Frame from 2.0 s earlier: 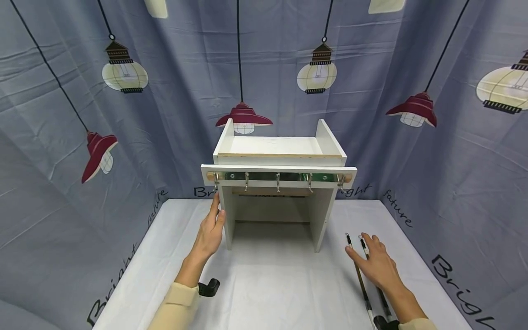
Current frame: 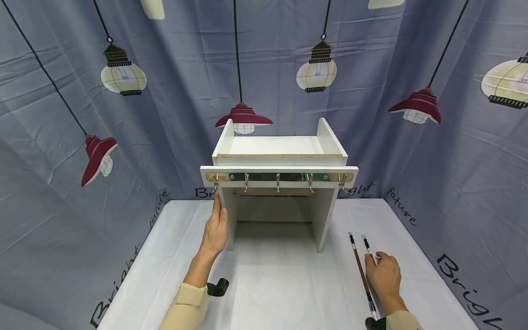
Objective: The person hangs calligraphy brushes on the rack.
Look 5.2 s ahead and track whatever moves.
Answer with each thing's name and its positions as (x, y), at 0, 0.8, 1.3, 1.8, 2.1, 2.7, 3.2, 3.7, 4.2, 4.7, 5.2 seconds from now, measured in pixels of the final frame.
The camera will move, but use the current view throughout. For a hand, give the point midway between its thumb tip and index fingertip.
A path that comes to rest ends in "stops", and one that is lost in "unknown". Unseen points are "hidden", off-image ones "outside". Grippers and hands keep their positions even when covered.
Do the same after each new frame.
dark brown calligraphy brush: (380, 282) (380, 281) (381, 280) (384, 278) (384, 270) (381, 254) (366, 246) (338, 246) (326, 252) (324, 252) (321, 250)
right hand: (382, 256) (382, 260) (383, 261) (386, 257) (385, 246) (388, 228) (371, 220) (340, 225) (328, 229) (326, 231) (323, 229)

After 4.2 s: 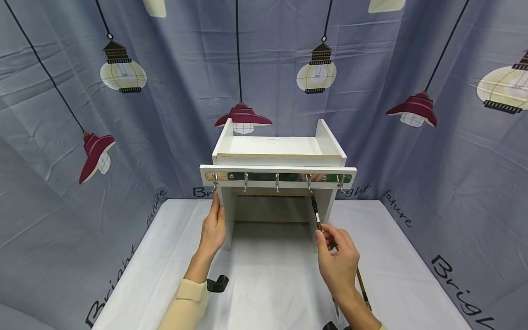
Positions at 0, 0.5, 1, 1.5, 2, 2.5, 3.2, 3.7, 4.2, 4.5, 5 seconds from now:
dark brown calligraphy brush: (324, 251) (323, 252) (320, 250) (310, 240) (307, 229) (304, 226) stops
right hand: (326, 229) (324, 231) (321, 229) (315, 224) (313, 221) (311, 222) (343, 236) (368, 254) (366, 264) stops

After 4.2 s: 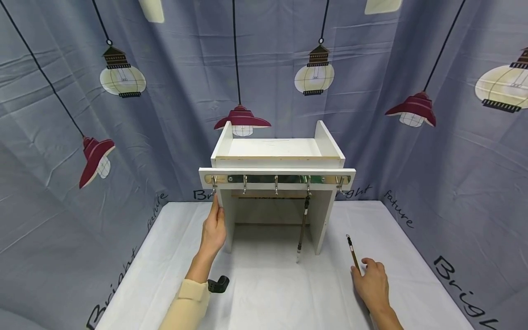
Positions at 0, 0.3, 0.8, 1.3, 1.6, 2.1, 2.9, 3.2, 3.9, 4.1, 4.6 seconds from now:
light brown calligraphy brush: (360, 278) (360, 278) (362, 278) (362, 279) (361, 278) (362, 273) (363, 258) (360, 254) (324, 248) (313, 249) (294, 251)
right hand: (367, 265) (366, 267) (366, 269) (366, 269) (366, 269) (366, 260) (370, 242) (368, 238) (329, 237) (319, 238) (300, 243)

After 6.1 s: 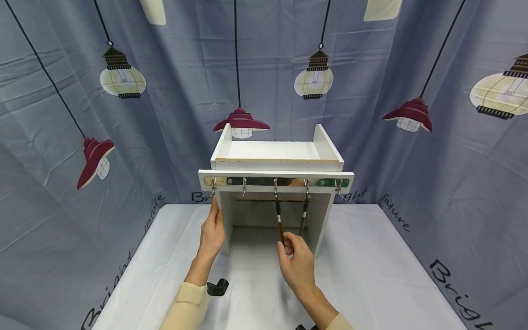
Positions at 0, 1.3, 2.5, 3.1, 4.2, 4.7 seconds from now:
light brown calligraphy brush: (282, 245) (276, 233) stops
left hand: (224, 202) (224, 202) (224, 202) (224, 203) (224, 203) (216, 217)
right hand: (287, 241) (282, 233) (333, 224) (336, 216) (336, 211) (337, 211)

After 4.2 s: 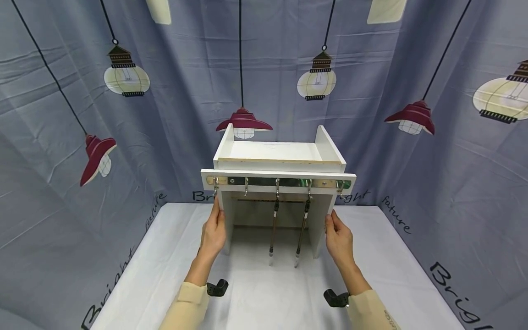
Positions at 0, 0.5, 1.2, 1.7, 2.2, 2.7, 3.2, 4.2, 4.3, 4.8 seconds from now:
reddish brown calligraphy brush: hidden hidden hidden (191, 275) (191, 275) (191, 275) (190, 276) (189, 272) (189, 269) (187, 255)
left hand: (226, 203) (217, 216) (206, 233) (205, 242) (205, 247) (204, 250) (205, 253) (203, 249) (203, 246) (201, 229)

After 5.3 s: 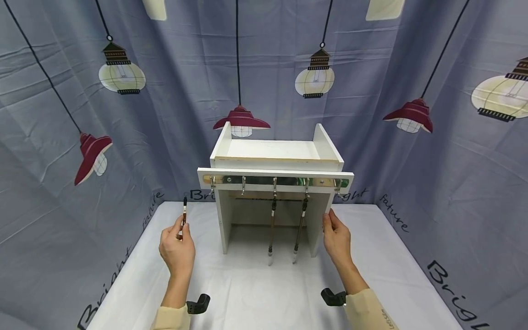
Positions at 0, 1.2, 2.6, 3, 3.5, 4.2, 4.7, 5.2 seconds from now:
reddish brown calligraphy brush: (178, 247) (202, 244) (231, 251) (235, 250) (236, 250) (240, 242) (242, 234) (243, 233)
left hand: (192, 220) (211, 216) (244, 225) (246, 228) (247, 226) (249, 223) (251, 219) (251, 218)

